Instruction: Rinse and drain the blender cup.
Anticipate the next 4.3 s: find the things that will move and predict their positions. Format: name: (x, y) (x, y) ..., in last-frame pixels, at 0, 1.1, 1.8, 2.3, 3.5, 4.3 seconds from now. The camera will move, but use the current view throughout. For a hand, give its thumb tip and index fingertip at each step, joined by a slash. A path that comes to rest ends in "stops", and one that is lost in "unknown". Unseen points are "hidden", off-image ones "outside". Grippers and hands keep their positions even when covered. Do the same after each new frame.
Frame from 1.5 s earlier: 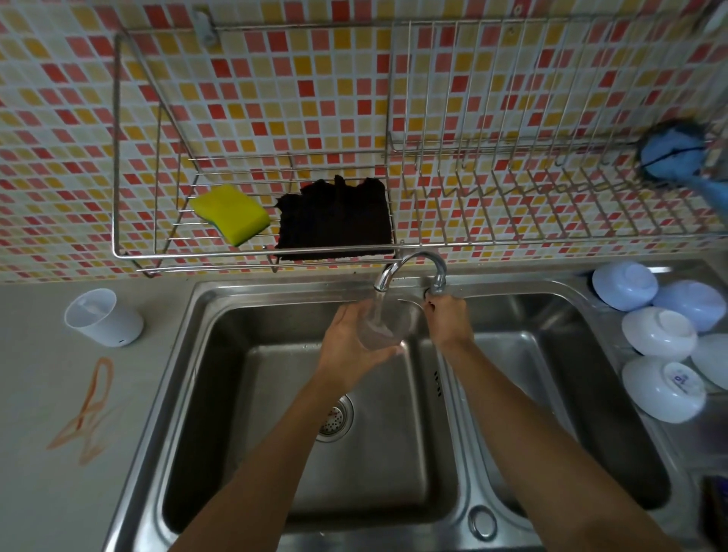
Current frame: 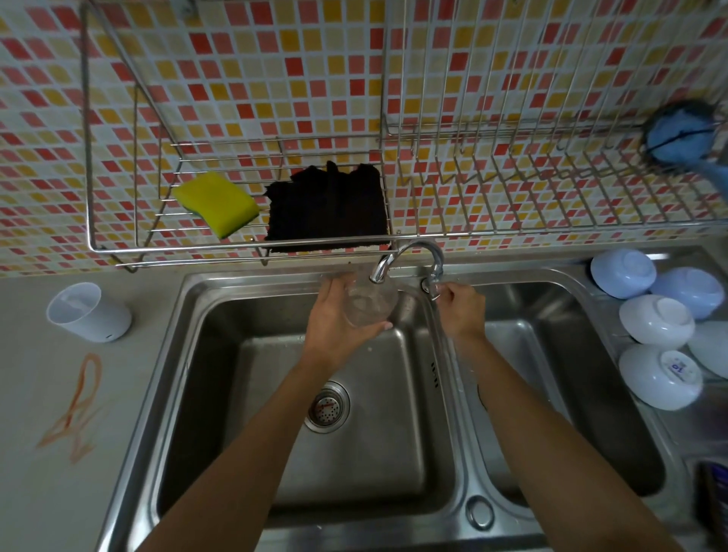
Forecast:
clear plastic blender cup: (370, 298) (332, 366) (329, 378) (334, 408) (311, 406) (275, 420)
left hand: (390, 325)/(358, 274) (348, 394)/(322, 343) (355, 404)/(322, 364) (325, 432)/(330, 381) (297, 426)/(333, 401) (307, 439)/(268, 386)
right hand: (444, 288)/(437, 291) (398, 485)/(420, 451) (385, 509)/(406, 464) (396, 494)/(430, 449) (399, 494)/(437, 449) (399, 497)/(427, 450)

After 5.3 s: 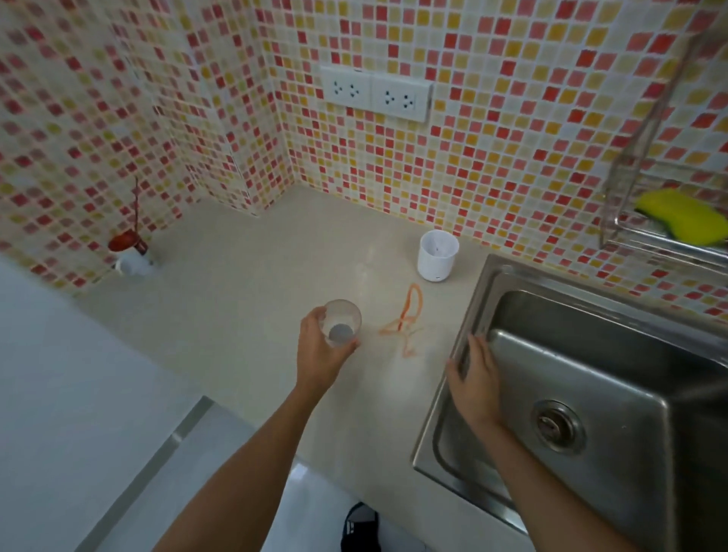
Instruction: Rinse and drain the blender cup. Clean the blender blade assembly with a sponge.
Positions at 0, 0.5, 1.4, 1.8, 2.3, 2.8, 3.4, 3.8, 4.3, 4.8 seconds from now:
clear plastic blender cup: (340, 323) (328, 322) stops
thin white blade shaft: (438, 245) (438, 245) (438, 245) (438, 246) (440, 245) (451, 238) (525, 288) (600, 330) (654, 333) (647, 321)
yellow and green sponge: (682, 216) (682, 216) (682, 216) (682, 216) (682, 216) (682, 216) (682, 216) (682, 216) (682, 216) (675, 188)
left hand: (359, 341)/(324, 310) (344, 340)/(313, 309) (426, 264)/(414, 233) (448, 257)/(438, 234) (453, 255)/(436, 231) (453, 259)/(434, 234) (491, 293)/(497, 270) (578, 336)/(585, 323) (644, 333)/(644, 326) (639, 315)/(630, 323)
right hand: (450, 361)/(470, 339) (428, 368)/(449, 350) (459, 257)/(464, 245) (440, 236)/(440, 233) (441, 234)/(440, 236) (464, 220)/(463, 223) (557, 285)/(553, 280) (649, 332)/(636, 339) outside (677, 199)/(683, 169)

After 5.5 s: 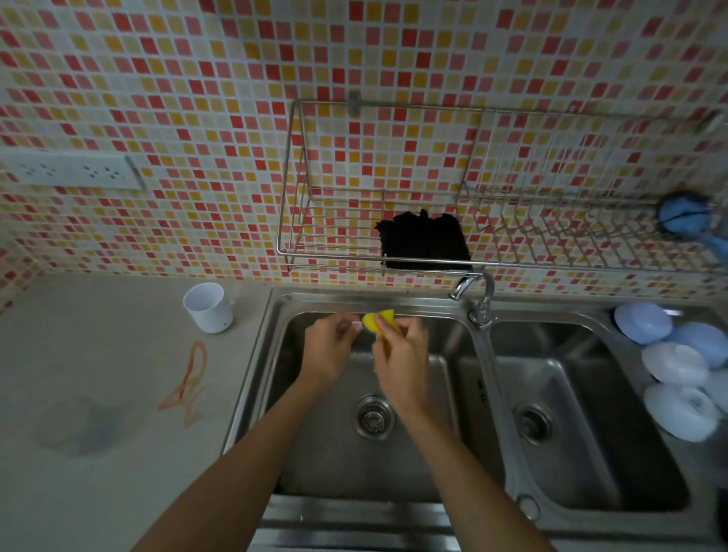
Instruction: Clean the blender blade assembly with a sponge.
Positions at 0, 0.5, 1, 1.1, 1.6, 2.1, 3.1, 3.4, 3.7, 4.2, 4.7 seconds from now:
thin white blade shaft: (359, 324) (365, 326) (371, 335) (366, 337) (366, 342) (378, 330) (365, 323) (364, 320) (361, 317) (367, 313) (369, 301)
yellow and green sponge: (381, 323) (388, 323) (391, 320) (383, 327) (390, 337) (401, 318) (389, 317) (389, 314) (383, 309) (398, 318) (387, 305)
left hand: (358, 325)/(358, 319) (360, 326)/(359, 323) (360, 318)/(362, 341) (355, 317)/(356, 342) (352, 327)/(357, 353) (368, 324)/(363, 341) (366, 326)/(361, 324) (357, 322)/(356, 321) (358, 319)/(355, 320) (351, 311)/(353, 310) (357, 311)/(356, 307)
right hand: (377, 337)/(377, 311) (384, 340)/(384, 312) (387, 334)/(396, 307) (376, 344)/(383, 315) (383, 353)/(387, 326) (396, 331)/(400, 307) (385, 331)/(385, 309) (386, 328)/(385, 305) (381, 322)/(380, 301) (405, 312)/(404, 297) (389, 321)/(387, 304)

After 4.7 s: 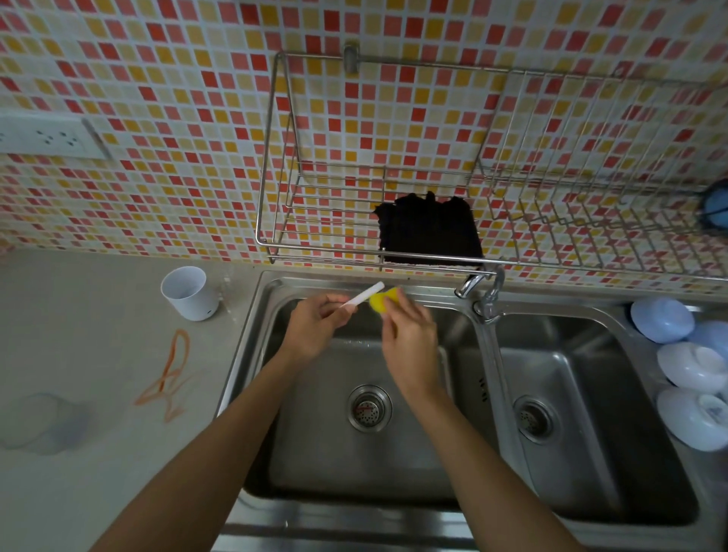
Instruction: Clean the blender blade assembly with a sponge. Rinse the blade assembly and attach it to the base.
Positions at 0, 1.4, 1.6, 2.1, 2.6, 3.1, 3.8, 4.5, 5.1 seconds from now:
thin white blade shaft: (364, 296) (364, 315) (367, 312) (354, 315) (357, 309) (355, 311) (343, 298) (404, 319) (456, 322)
yellow and green sponge: (384, 302) (377, 298) (391, 294) (375, 306) (386, 303) (404, 305) (329, 204) (349, 223) (349, 223)
left hand: (350, 307)/(349, 302) (353, 297)/(359, 318) (345, 300)/(352, 325) (347, 299)/(355, 326) (345, 297)/(353, 320) (333, 301)/(339, 329) (323, 296)/(317, 300) (393, 326)/(384, 319) (445, 330)/(448, 314)
right hand: (386, 320)/(384, 300) (378, 315)/(373, 298) (392, 310)/(390, 294) (375, 327)/(370, 307) (384, 323)/(381, 302) (406, 319)/(403, 303) (336, 207)/(337, 207) (471, 322)/(469, 321) (507, 313)/(495, 312)

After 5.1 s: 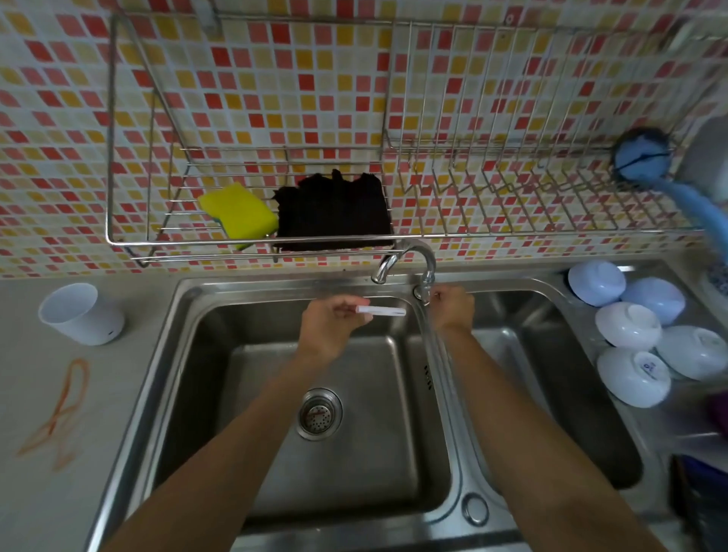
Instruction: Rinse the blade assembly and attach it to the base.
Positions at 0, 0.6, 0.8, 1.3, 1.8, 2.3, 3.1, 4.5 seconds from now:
thin white blade shaft: (380, 311) (385, 298) (390, 297) (372, 298) (388, 303) (392, 301) (341, 324) (175, 350)
left hand: (370, 320)/(370, 303) (376, 307)/(373, 293) (378, 307)/(374, 293) (358, 305)/(357, 291) (377, 288)/(374, 298) (382, 309)/(379, 298) (333, 327)/(333, 313) (162, 358)/(155, 353)
right hand: (441, 295)/(430, 295) (423, 299)/(417, 296) (427, 300)/(419, 295) (426, 299)/(421, 291) (432, 297)/(422, 300) (430, 298)/(423, 299) (441, 298)/(431, 298) (288, 368)/(296, 351)

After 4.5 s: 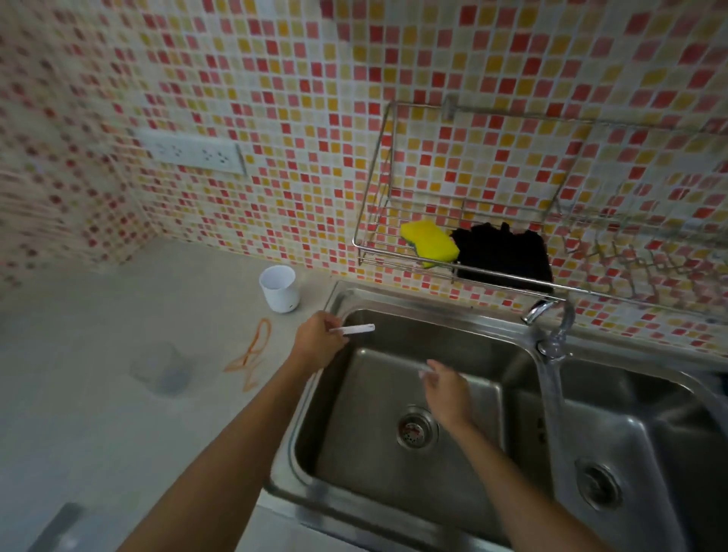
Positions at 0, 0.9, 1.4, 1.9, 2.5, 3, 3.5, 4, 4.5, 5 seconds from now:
white cylindrical blender base: (280, 289) (280, 289) (277, 286) (271, 285) (273, 284) (277, 288) (276, 285) (274, 283) (272, 283) (259, 282)
thin white blade shaft: (354, 329) (257, 281) (252, 253) (263, 271) (268, 279) (270, 282) (270, 277) (274, 278) (271, 276) (258, 273)
left hand: (345, 331)/(340, 327) (259, 280)/(260, 281) (255, 254)/(255, 244) (263, 264)/(264, 257) (266, 269)/(269, 264) (269, 274)/(274, 269) (270, 277)/(272, 268) (261, 275)/(261, 267) (187, 275)/(189, 275) (160, 294)/(167, 294)
right hand: (421, 372)/(428, 362) (287, 325)/(309, 304) (260, 296)/(291, 274) (250, 296)/(278, 270) (251, 287)/(281, 276) (260, 298)/(284, 277) (257, 295)/(282, 274) (257, 296)/(285, 274) (257, 300)/(290, 273) (239, 295)/(272, 267)

